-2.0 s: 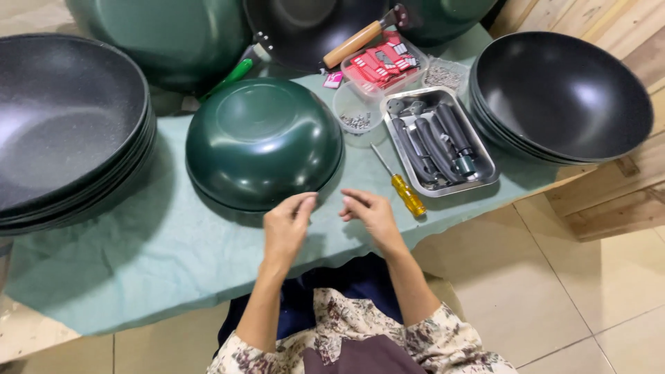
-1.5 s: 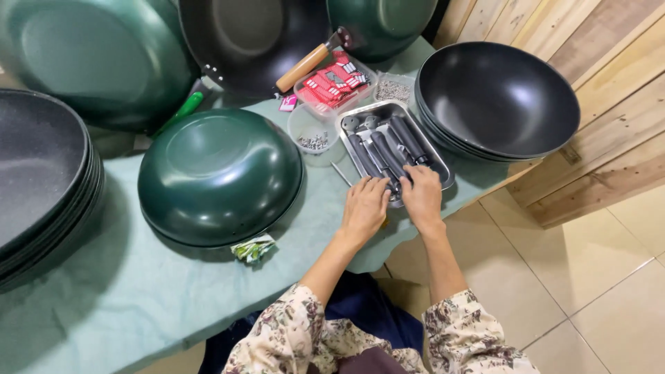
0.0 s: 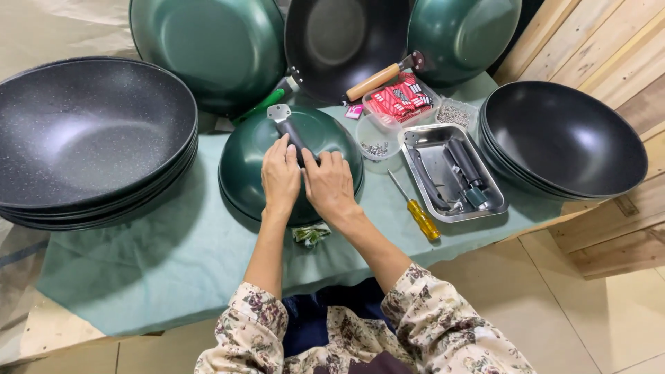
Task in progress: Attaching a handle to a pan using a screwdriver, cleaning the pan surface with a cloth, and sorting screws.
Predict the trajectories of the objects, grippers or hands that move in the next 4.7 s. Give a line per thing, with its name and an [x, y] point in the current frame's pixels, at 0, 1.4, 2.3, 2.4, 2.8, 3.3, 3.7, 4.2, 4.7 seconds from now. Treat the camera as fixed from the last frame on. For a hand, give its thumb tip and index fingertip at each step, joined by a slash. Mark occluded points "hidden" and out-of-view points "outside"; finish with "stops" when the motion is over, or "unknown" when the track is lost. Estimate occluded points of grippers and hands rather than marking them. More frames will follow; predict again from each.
round clear plastic tub of screws: [379, 141] [375, 143] [387, 209] stops
left hand: [291, 146]/[288, 134] [378, 209]/[387, 201] [373, 227]/[360, 208] stops
right hand: [305, 170]/[305, 150] [379, 162]/[374, 159] [411, 220]/[400, 211] [401, 215]/[392, 206] [375, 211]/[375, 203] [373, 211]/[373, 207] [373, 210]/[372, 205] [378, 204]/[373, 199] [378, 217]/[377, 215]

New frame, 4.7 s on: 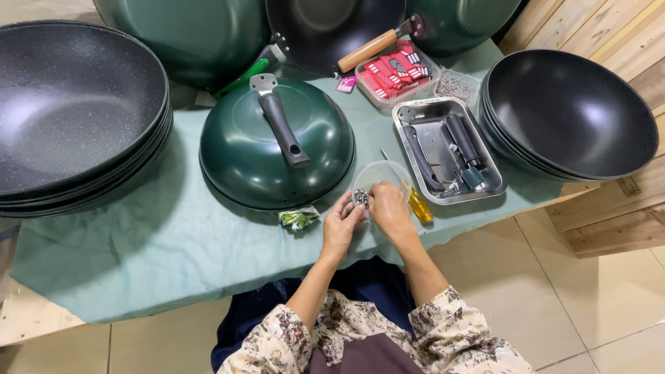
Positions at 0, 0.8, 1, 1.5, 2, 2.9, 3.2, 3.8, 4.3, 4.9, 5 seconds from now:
right hand: [372, 198]/[371, 196] [383, 174]/[372, 173] [372, 182]/[368, 178] [364, 194]/[366, 193] [389, 172]/[382, 172] [398, 169]/[381, 167] [381, 177]/[378, 173] [372, 194]/[372, 192] [367, 195]/[365, 190] [361, 194]/[361, 189] [359, 193]/[360, 187]

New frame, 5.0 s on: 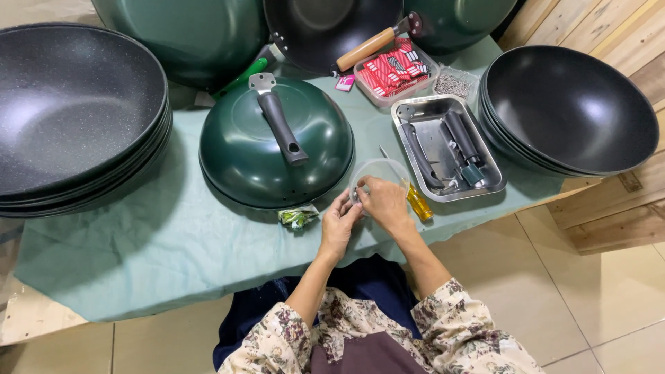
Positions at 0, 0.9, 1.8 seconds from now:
right hand: [360, 190]/[361, 185] [376, 176]/[374, 173] [399, 171]/[379, 167]

